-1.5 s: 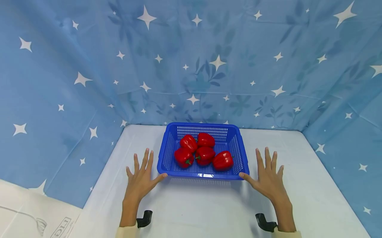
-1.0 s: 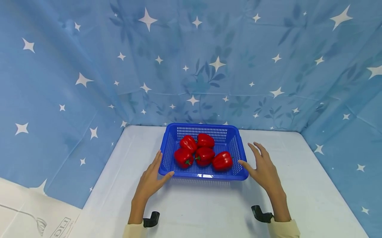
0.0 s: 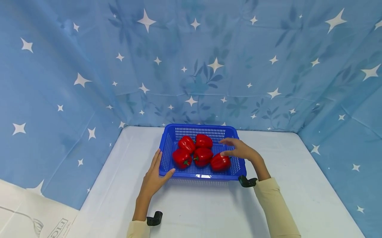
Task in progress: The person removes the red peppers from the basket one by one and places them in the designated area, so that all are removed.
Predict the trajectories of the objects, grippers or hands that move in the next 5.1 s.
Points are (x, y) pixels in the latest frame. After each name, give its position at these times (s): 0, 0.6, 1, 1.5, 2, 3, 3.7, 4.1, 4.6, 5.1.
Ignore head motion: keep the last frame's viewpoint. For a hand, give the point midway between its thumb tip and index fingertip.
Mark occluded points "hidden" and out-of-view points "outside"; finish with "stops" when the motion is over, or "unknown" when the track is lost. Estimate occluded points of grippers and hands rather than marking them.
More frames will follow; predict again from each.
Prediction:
red bell pepper: (220, 162) (220, 162) (221, 163) (219, 165) (219, 168) (219, 163) (221, 158) (220, 156) (221, 150) (223, 146)
right hand: (223, 149) (221, 156) (221, 160) (221, 164) (222, 166) (223, 161) (222, 157) (221, 154) (223, 147) (224, 142)

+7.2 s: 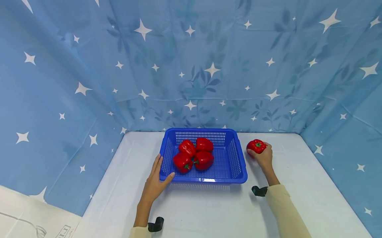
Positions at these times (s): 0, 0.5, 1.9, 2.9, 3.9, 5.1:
right hand: (262, 147) (261, 147) (263, 147) (265, 132) (221, 137) (211, 144)

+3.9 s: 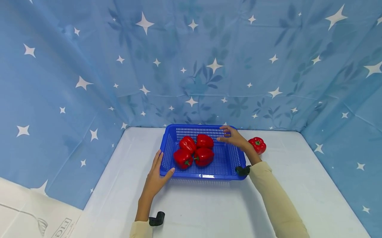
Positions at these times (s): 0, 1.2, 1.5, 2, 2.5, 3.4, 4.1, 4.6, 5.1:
right hand: (222, 134) (211, 140) (210, 141) (210, 142) (209, 143) (212, 141) (212, 138) (212, 136) (211, 134)

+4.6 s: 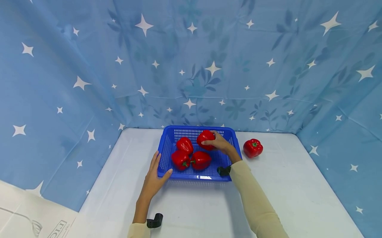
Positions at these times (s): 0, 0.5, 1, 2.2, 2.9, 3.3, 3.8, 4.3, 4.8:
red bell pepper: (207, 140) (206, 138) (207, 136) (221, 131) (250, 124) (271, 129) (277, 142) (274, 150) (271, 150)
right hand: (209, 138) (209, 136) (209, 133) (224, 128) (256, 122) (278, 127) (283, 140) (279, 149) (277, 150)

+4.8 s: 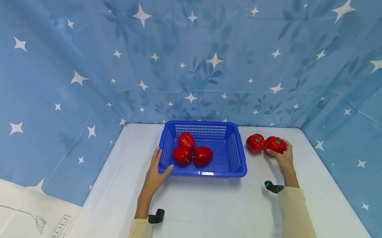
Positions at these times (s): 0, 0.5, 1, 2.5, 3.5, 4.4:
right hand: (281, 145) (280, 145) (280, 146) (283, 148) (298, 137) (253, 122)

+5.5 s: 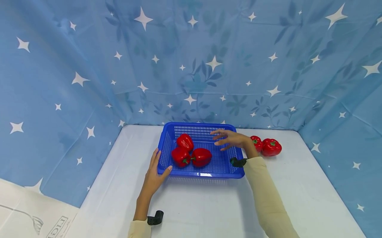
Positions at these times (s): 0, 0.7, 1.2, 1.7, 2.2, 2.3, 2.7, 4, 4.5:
red bell pepper: (202, 157) (202, 157) (202, 157) (201, 158) (201, 157) (202, 157) (204, 154) (206, 145) (209, 138)
right hand: (216, 139) (207, 147) (204, 151) (201, 155) (201, 155) (202, 154) (204, 151) (208, 142) (211, 136)

